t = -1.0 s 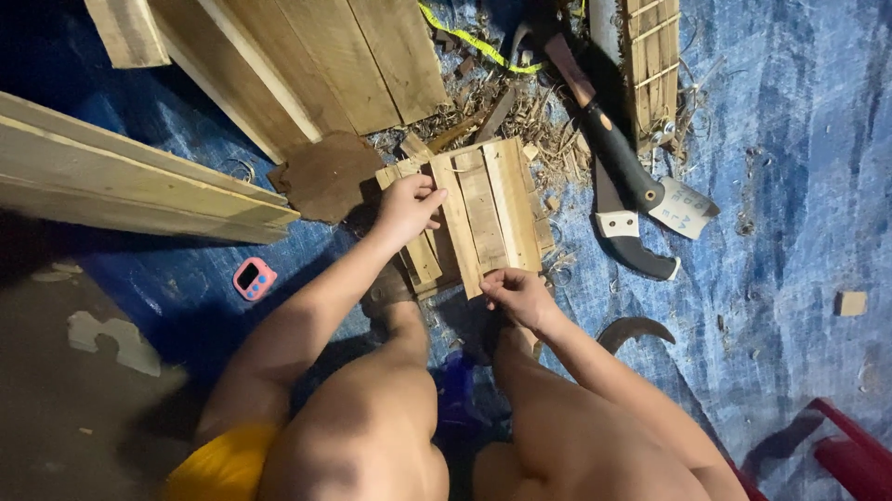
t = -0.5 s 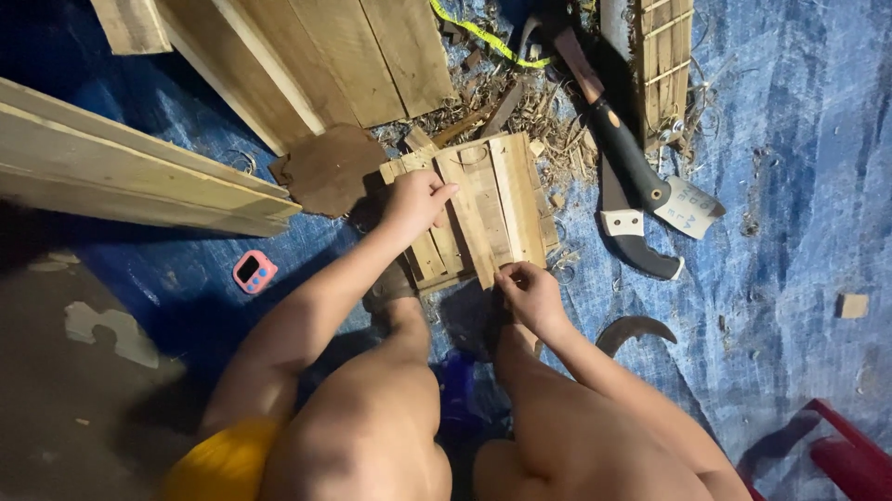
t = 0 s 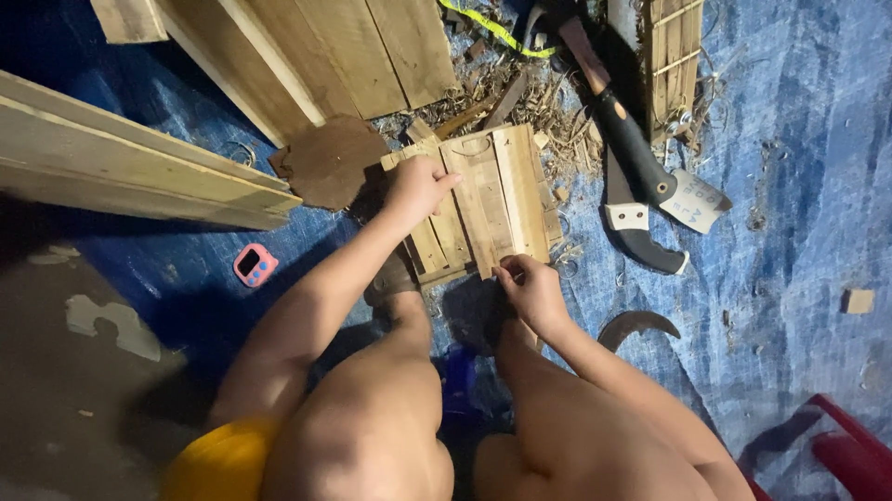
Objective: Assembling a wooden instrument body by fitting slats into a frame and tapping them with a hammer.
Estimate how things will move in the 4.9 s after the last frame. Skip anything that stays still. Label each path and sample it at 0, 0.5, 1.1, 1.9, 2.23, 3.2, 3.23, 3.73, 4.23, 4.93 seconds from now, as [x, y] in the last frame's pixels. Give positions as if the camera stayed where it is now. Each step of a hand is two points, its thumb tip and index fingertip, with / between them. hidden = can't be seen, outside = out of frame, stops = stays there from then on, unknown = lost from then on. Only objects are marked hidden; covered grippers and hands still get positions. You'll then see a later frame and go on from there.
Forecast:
short wooden slat: [470, 212] [466, 207] [464, 203] [462, 201] [466, 201] [494, 190] stops
narrow wooden slat: [421, 230] [421, 230] [421, 230] [421, 230] [421, 230] [416, 210] [417, 210] [353, 162] [278, 58] [324, 57]
left hand: [455, 178]/[447, 191] [453, 178]/[445, 190] [451, 175]/[445, 185] [451, 172]/[445, 187] [451, 171]/[445, 186] [458, 162]/[447, 135] [458, 161]/[447, 135] [302, 95]/[304, 91] [225, 30]/[229, 14] [443, 170]/[438, 124]
right hand: [496, 273]/[501, 271] [497, 269]/[502, 267] [497, 266]/[504, 265] [500, 264]/[507, 263] [500, 264]/[505, 259] [522, 248]/[528, 258] [523, 248]/[529, 258] [544, 240]/[547, 246] [554, 242]/[557, 248] [562, 219]/[562, 222]

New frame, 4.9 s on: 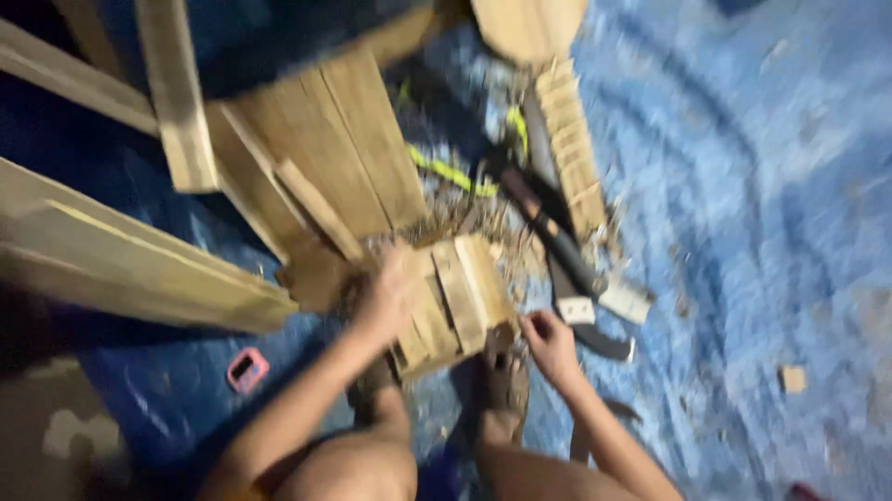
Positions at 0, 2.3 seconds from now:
left hand: [417, 287]/[410, 252] [400, 342]/[404, 335]

